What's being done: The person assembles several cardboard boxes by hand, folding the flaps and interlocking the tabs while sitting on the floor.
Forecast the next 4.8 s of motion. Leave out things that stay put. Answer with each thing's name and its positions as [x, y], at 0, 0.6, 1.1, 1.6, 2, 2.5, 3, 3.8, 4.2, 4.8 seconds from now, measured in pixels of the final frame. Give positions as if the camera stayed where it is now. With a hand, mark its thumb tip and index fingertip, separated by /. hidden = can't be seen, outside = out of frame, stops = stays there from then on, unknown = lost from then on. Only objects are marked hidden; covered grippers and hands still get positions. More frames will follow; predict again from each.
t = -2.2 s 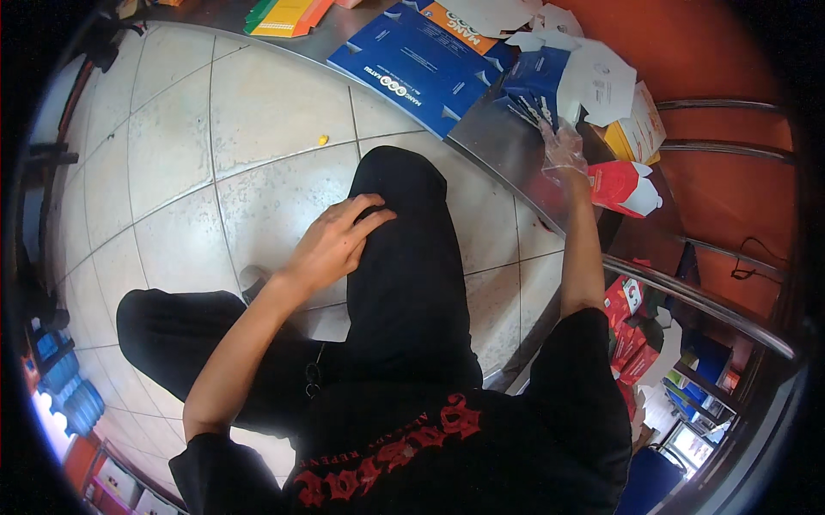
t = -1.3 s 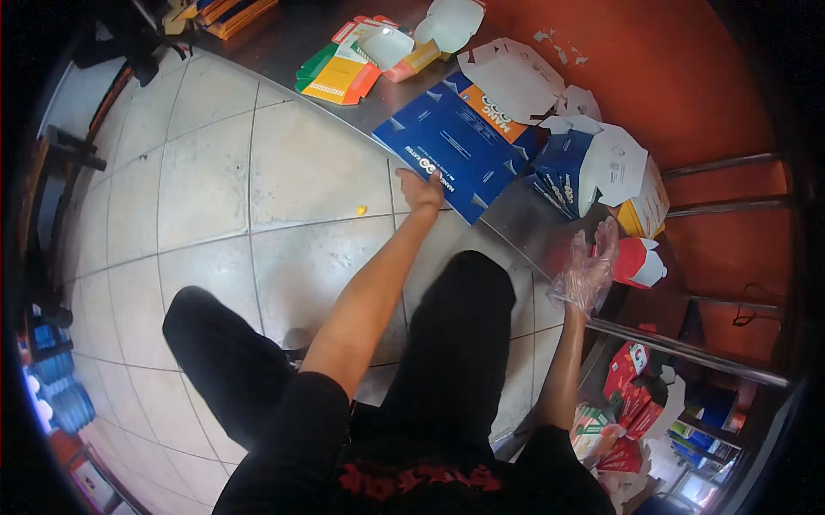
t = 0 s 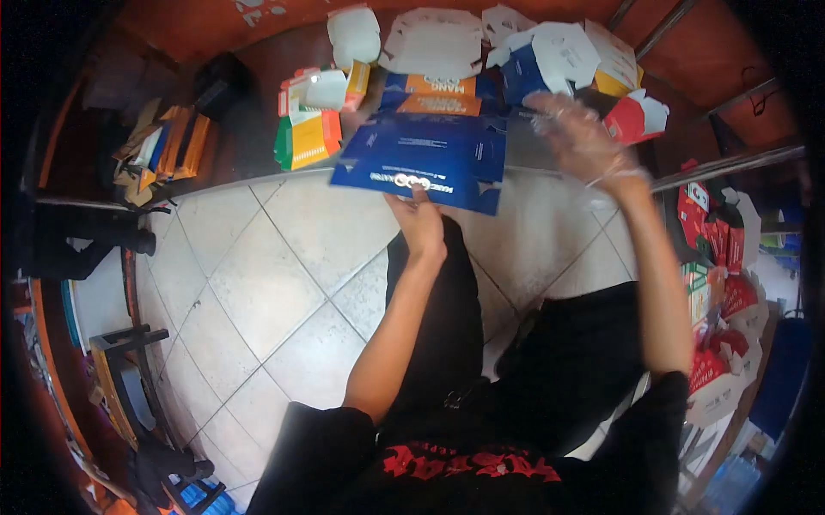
blue and orange cardboard food box: [425, 139] [431, 186] [415, 161] [407, 86] [459, 88] [332, 207] [417, 122] [424, 161] [433, 164] [434, 178]
left hand: [421, 184]/[396, 174] [345, 221]/[344, 230] [310, 221]/[313, 211] [352, 156]/[351, 135] [486, 176]/[475, 125] [329, 165]/[314, 153] [382, 166]/[367, 138] [360, 146]/[382, 140] [406, 158]/[395, 138] [407, 193]/[405, 172]
right hand: [545, 133]/[535, 109] [552, 77]/[524, 96] [513, 96]/[501, 85] [512, 81]/[520, 55] [460, 107]/[466, 88] [432, 256]/[348, 232] [492, 100]/[465, 54] [445, 178]/[459, 155] [442, 174]/[454, 160] [431, 189]/[433, 168]

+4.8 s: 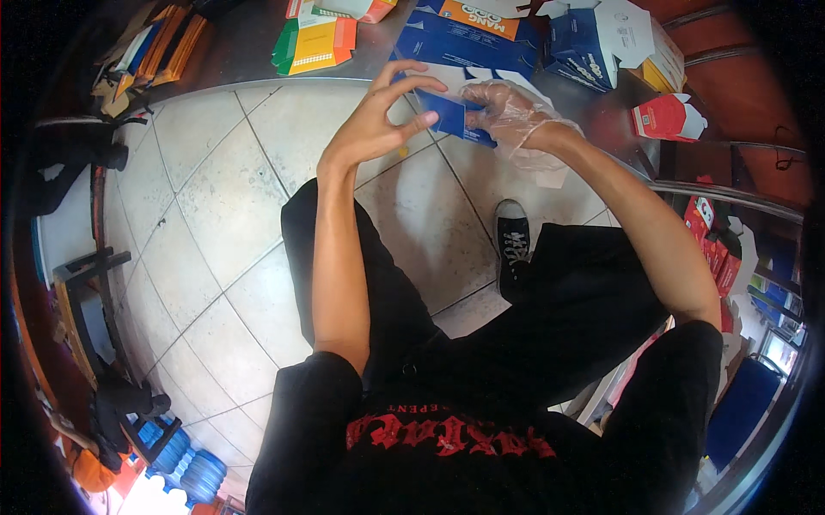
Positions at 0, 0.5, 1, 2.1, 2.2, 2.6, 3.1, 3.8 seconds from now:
blue and orange cardboard food box: [470, 106] [460, 94] [470, 97] [459, 94] [458, 84] [473, 83] [488, 79] [480, 65]
left hand: [436, 115]/[438, 91] [423, 98]/[414, 88] [444, 98]/[435, 79] [450, 110]/[447, 102] [435, 107]/[433, 103] [444, 104]/[444, 96] [476, 110]/[476, 98] [482, 98]/[480, 85]
right hand: [461, 118]/[465, 98] [464, 115]/[465, 113] [481, 95]/[482, 95] [469, 101]/[471, 88] [498, 95]/[494, 78] [515, 97]/[516, 93] [513, 101]/[505, 91] [515, 95]/[493, 81]

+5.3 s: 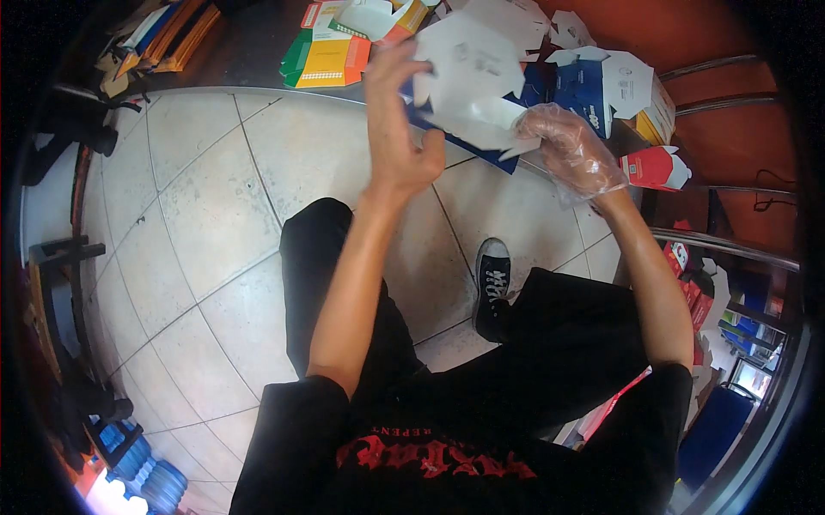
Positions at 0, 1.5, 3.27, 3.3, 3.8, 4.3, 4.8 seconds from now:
blue and orange cardboard food box: [474, 93] [483, 112] [465, 80] [464, 79] [458, 84] [445, 76] [446, 70]
left hand: [427, 118]/[432, 64] [465, 164]/[472, 158] [451, 102]/[457, 93] [454, 102]/[457, 96] [461, 108]/[461, 101] [456, 103]/[456, 96] [459, 102]/[460, 94]
right hand: [544, 143]/[530, 134] [527, 173]/[511, 159] [488, 118]/[487, 112] [487, 115]/[487, 109] [482, 112]/[483, 106] [468, 104]/[473, 99] [464, 100]/[469, 93]

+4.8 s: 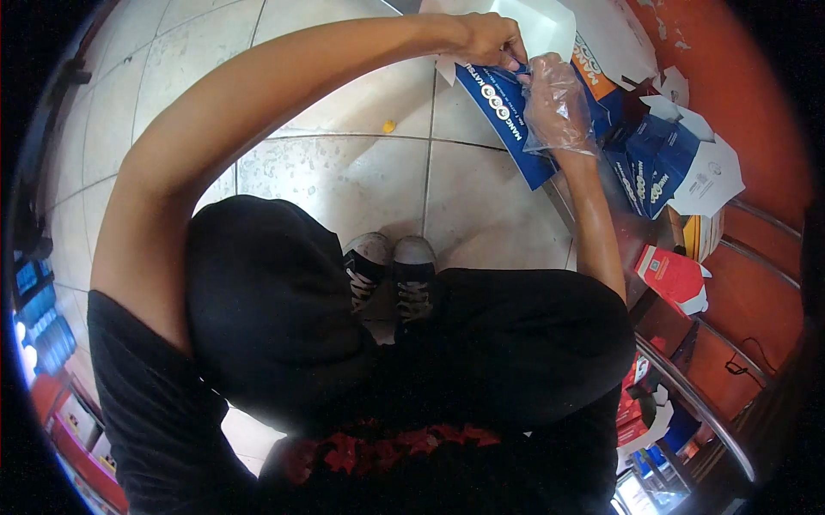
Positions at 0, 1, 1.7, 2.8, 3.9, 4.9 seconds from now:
blue and orange cardboard food box: [522, 32] [519, 33] [510, 12] [521, 42] [704, 193] [704, 193]
blue and orange cardboard food box: [522, 100] [522, 100] [522, 100] [522, 100] [522, 100] [528, 72]
left hand: [516, 71]/[522, 65] [456, 54]/[480, 40] [469, 46]/[472, 51] [424, 54]/[460, 53] [423, 80]/[464, 67] [418, 84]/[456, 84]
right hand: [525, 71]/[536, 68] [527, 80]/[533, 75] [501, 79]/[499, 74] [529, 118]/[525, 105] [650, 196]/[659, 198] [547, 129]/[553, 117]

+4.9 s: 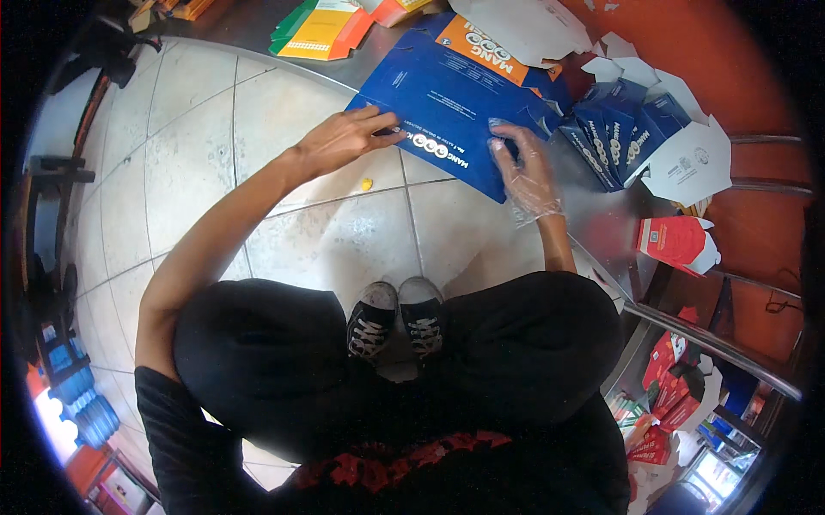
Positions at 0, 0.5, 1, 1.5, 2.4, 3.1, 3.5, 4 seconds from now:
blue and orange cardboard food box: [454, 100] [466, 114] [432, 38] [399, 100] [520, 42] outside [442, 109] [438, 91]
left hand: [372, 143]/[404, 132] [382, 121]/[402, 120] [278, 40]/[287, 33] [310, 95]/[310, 88] [409, 149]/[479, 93] [283, 19]/outside [376, 100]/[371, 72] [340, 92]/[316, 52]
right hand: [496, 145]/[499, 132] [631, 180]/[651, 133] [611, 106]/[600, 94] [533, 110]/[522, 98] [482, 64]/[485, 58] [419, 146]/[406, 122] [543, 77]/[559, 44] [446, 158]/[421, 138]

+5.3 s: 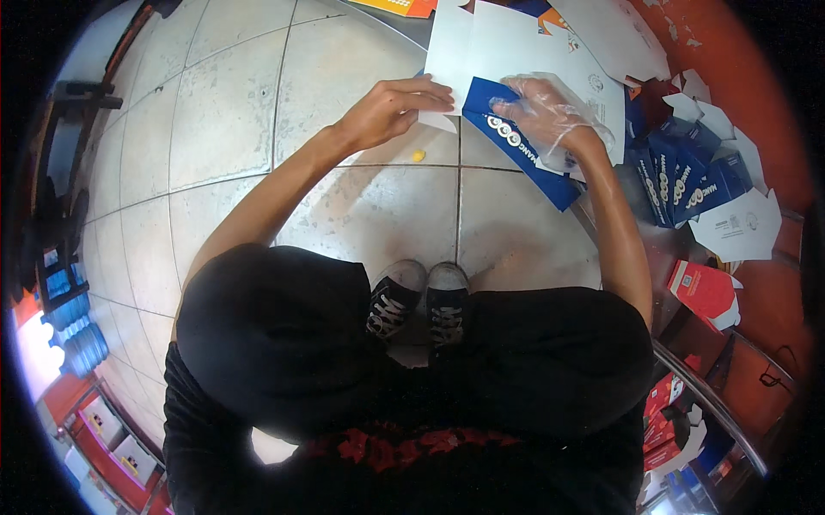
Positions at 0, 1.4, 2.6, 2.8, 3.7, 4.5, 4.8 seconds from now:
blue and orange cardboard food box: [522, 75] [538, 98] [535, 84] [540, 77] [519, 62] [513, 57] [514, 54]
left hand: [411, 106]/[452, 109] [475, 100]/[491, 81] [491, 107]/[484, 105] [511, 119]/[502, 115] [507, 109]/[505, 106] [496, 128]/[491, 109] [473, 136]/[467, 115]
right hand: [494, 111]/[507, 89] [504, 115]/[507, 108] [566, 154]/[558, 143] [557, 131]/[552, 125] [537, 122]/[522, 92] [534, 121]/[531, 90] [531, 128]/[531, 97]

